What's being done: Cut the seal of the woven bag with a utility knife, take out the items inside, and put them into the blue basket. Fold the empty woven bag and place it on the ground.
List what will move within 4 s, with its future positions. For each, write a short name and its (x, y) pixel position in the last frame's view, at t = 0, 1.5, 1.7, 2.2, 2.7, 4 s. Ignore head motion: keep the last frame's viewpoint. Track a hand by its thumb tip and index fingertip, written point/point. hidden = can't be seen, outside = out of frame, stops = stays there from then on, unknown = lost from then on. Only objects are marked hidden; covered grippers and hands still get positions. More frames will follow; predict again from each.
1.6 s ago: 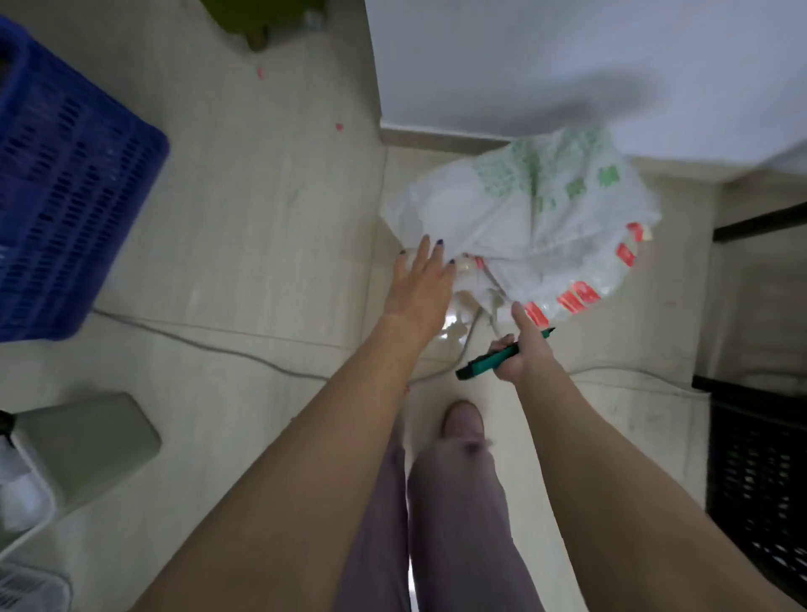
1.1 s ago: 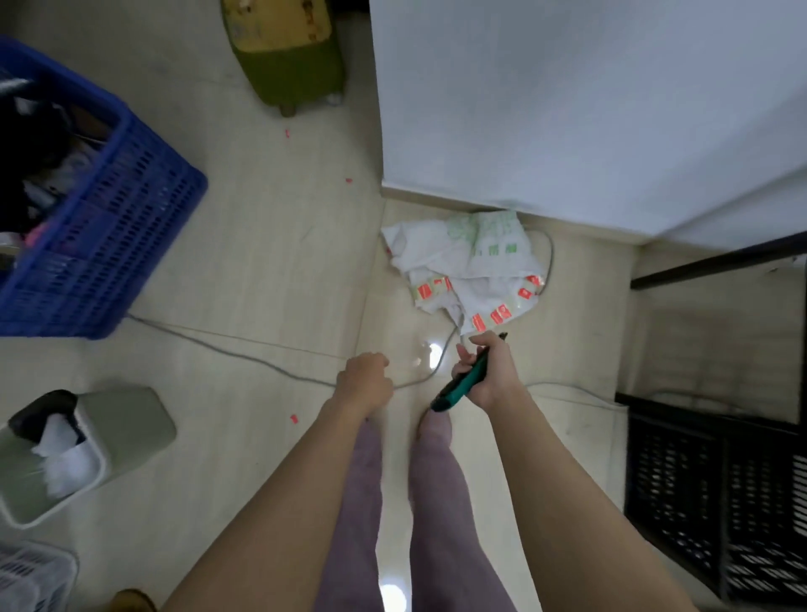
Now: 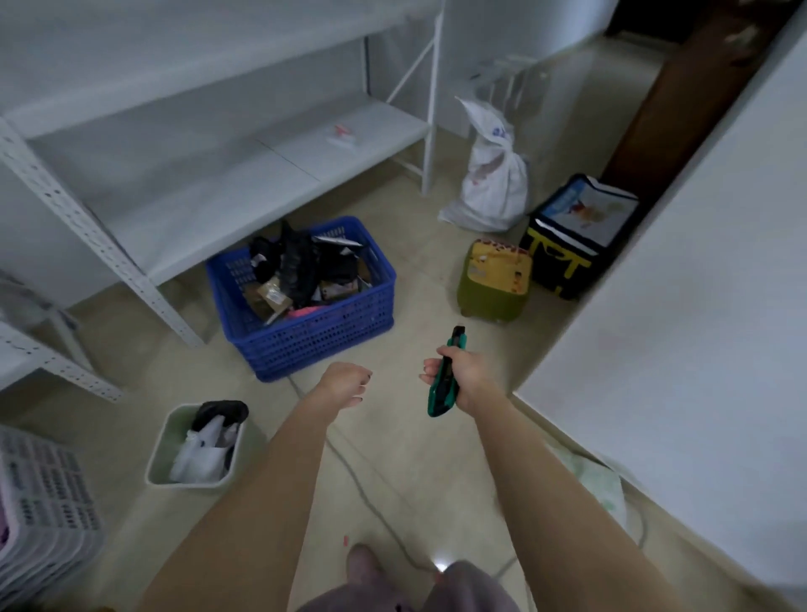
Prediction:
green utility knife: (446, 374) (336, 235) (319, 224) (311, 265) (299, 246) (365, 263)
white mailer parcel: (338, 241) (338, 241) (338, 241) (338, 241) (322, 252) (341, 241)
large black plastic parcel: (306, 268) (306, 268) (306, 268) (296, 281) (296, 266) (350, 276)
small black plastic parcel: hidden hidden hidden (276, 318) (246, 310) (241, 321)
left hand: (361, 376)/(368, 374) (275, 247)/(278, 239) (281, 254)/(277, 253) (265, 303)/(270, 297) (267, 306)/(251, 301) (272, 311)/(261, 303)
right hand: (433, 353)/(430, 355) (321, 231)/(325, 237) (307, 223)/(309, 229) (289, 261)/(306, 268) (287, 245)/(299, 253) (358, 263)/(369, 266)

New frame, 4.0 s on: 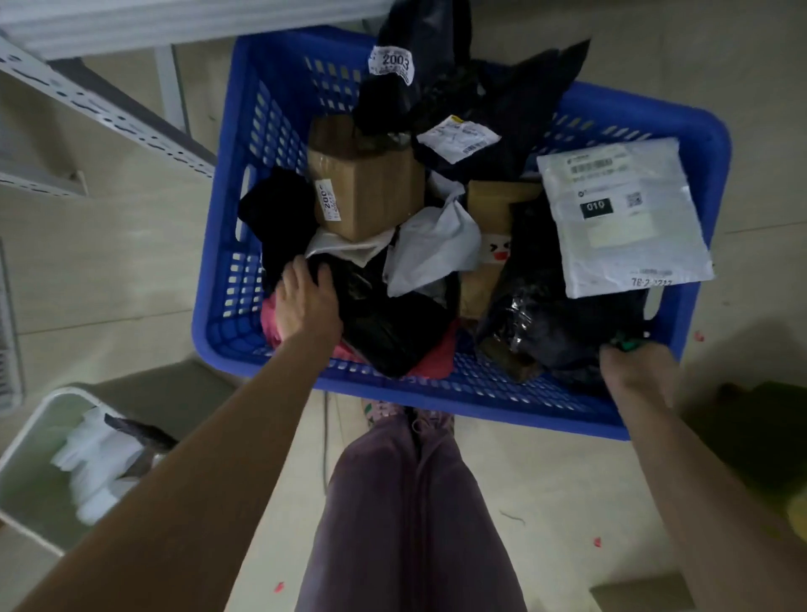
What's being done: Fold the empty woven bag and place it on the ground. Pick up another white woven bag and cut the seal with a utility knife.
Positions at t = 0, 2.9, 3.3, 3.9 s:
green utility knife: (627, 344) outside hidden hidden
large black plastic parcel: (561, 309) (587, 327) stops
right hand: (612, 337)/(628, 351) outside unknown

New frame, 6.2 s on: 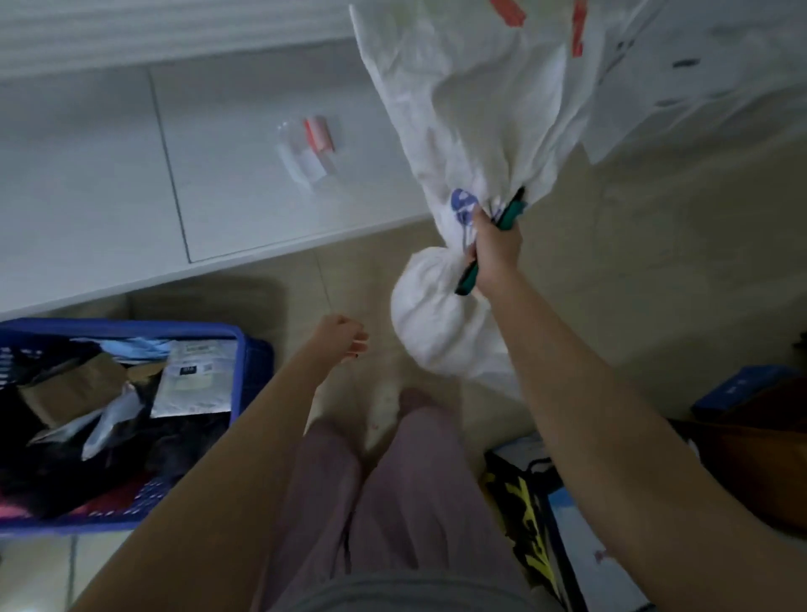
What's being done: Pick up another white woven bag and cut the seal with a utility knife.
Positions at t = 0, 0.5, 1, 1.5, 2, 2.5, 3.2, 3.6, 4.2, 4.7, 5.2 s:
green utility knife: (492, 241) (384, 280) (391, 278) (359, 313) (381, 331) (382, 349) (379, 333) (381, 325) (383, 328) (384, 325) (383, 333)
tied white woven sack: (467, 233) (335, 270) (358, 293) (346, 322) (353, 338) (362, 351) (349, 354) (345, 339) (347, 329) (346, 335) (347, 340)
left hand: (356, 328)/(364, 330) (307, 355)/(296, 339) (345, 335)/(325, 318) (328, 329)/(310, 316) (355, 346)/(336, 336) (371, 364)/(354, 356) (353, 377)/(339, 366) (366, 352)/(353, 326) (369, 343)/(353, 306) (371, 341)/(354, 304) (376, 351)/(355, 315)
right hand: (463, 208)/(474, 220) (343, 247)/(365, 265) (350, 258)/(353, 269) (342, 285)/(341, 299) (364, 309)/(360, 315) (353, 342)/(362, 333) (351, 337)/(350, 315) (352, 322)/(346, 311) (360, 317)/(367, 326) (359, 312)/(359, 315) (360, 321)/(368, 331)

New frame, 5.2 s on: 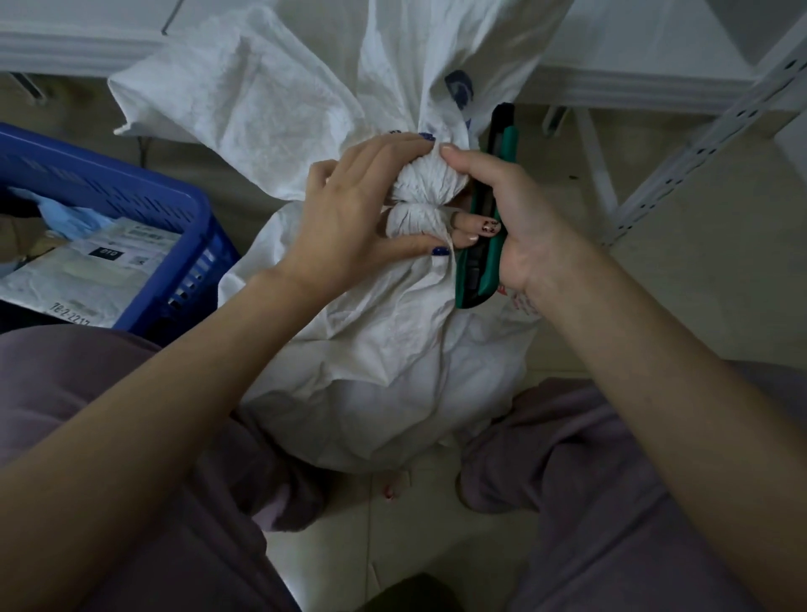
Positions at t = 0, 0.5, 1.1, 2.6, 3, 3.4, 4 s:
green utility knife: (487, 208) (474, 219) (491, 201) (470, 171) (503, 170) (497, 168) (445, 150)
tied white woven sack: (391, 271) (382, 282) (384, 293) (380, 281) (405, 283) (399, 283) (358, 292)
left hand: (457, 242)/(428, 150) (441, 229)/(410, 129) (462, 236)/(429, 145) (401, 171)/(370, 49) (434, 152)/(389, 26) (446, 180)/(411, 44) (406, 218)/(364, 101)
right hand: (438, 159)/(452, 181) (416, 169)/(424, 187) (437, 162)/(444, 185) (432, 129)/(440, 142) (419, 133)/(459, 147) (403, 138)/(436, 123) (356, 184)/(402, 165)

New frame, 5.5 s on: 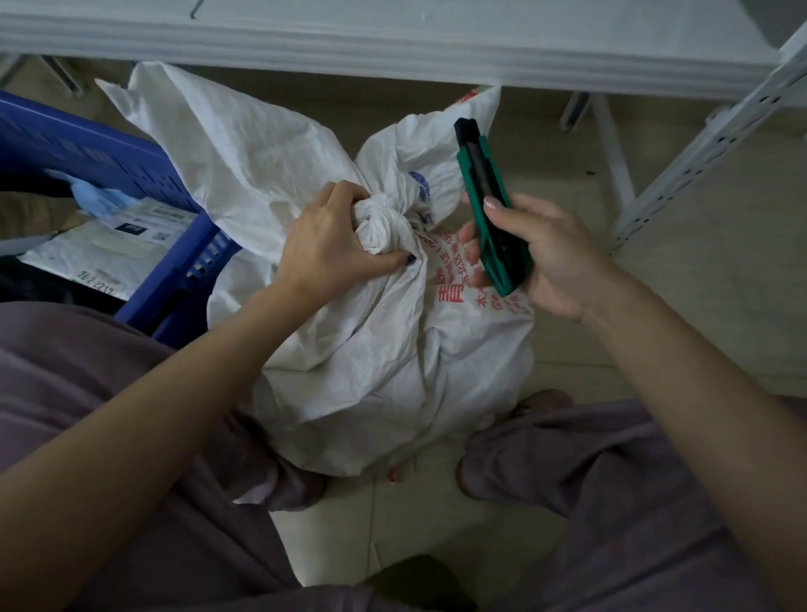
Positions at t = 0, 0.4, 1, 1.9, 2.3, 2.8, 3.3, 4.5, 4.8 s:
green utility knife: (490, 209) (473, 221) (460, 218) (430, 189) (434, 197) (451, 164) (496, 197) (481, 275) (476, 273)
tied white woven sack: (372, 297) (369, 299) (363, 304) (361, 301) (351, 295) (350, 286) (356, 283) (363, 293) (361, 291)
left hand: (407, 254)/(364, 197) (403, 258)/(361, 203) (395, 266)/(359, 204) (401, 269)/(370, 230) (408, 260)/(378, 190) (411, 234)/(384, 190) (424, 250)/(386, 196) (409, 256)/(398, 208) (410, 253)/(399, 207)
right hand: (481, 208)/(457, 206) (457, 265)/(443, 219) (457, 221)/(446, 241) (370, 209)/(404, 217) (372, 207)/(397, 212) (380, 200)/(395, 203) (484, 217)/(488, 212) (467, 289)/(469, 272) (462, 288)/(468, 270)

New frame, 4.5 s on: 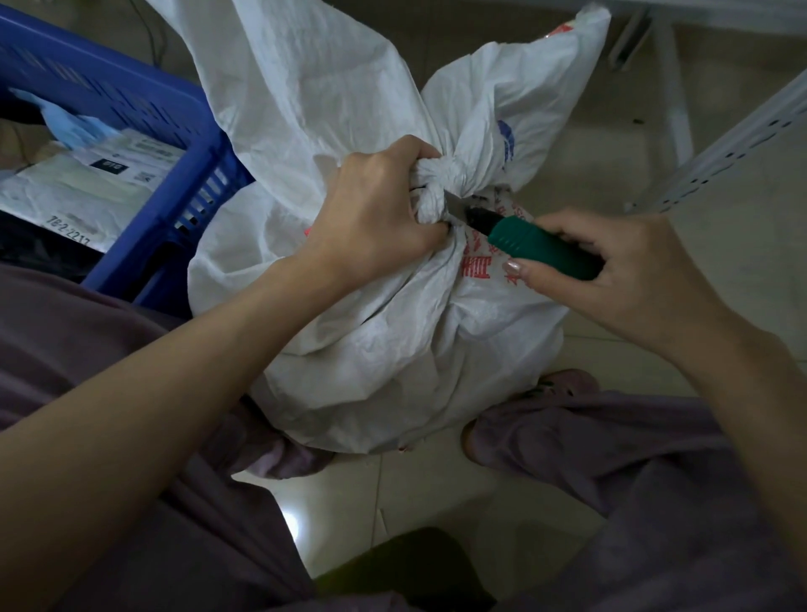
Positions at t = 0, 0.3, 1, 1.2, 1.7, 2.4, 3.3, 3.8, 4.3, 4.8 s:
green utility knife: (536, 245) (529, 242) (509, 253) (514, 252) (513, 239) (509, 257) (541, 274) (555, 279) (599, 223) (558, 215)
left hand: (443, 215)/(433, 152) (447, 212)/(434, 151) (446, 202)/(426, 140) (446, 202)/(428, 142) (449, 197)/(429, 142) (451, 195)/(414, 152) (455, 202)/(416, 171) (452, 203)/(418, 191) (449, 190)/(403, 191) (457, 198)/(431, 144)
right hand: (519, 264)/(517, 239) (513, 262)/(516, 237) (485, 262)/(498, 254) (492, 263)/(502, 252) (490, 250)/(505, 245) (457, 252)/(469, 246) (463, 252)/(488, 276) (476, 249)/(510, 277) (544, 165)/(557, 199) (493, 177)/(517, 194)

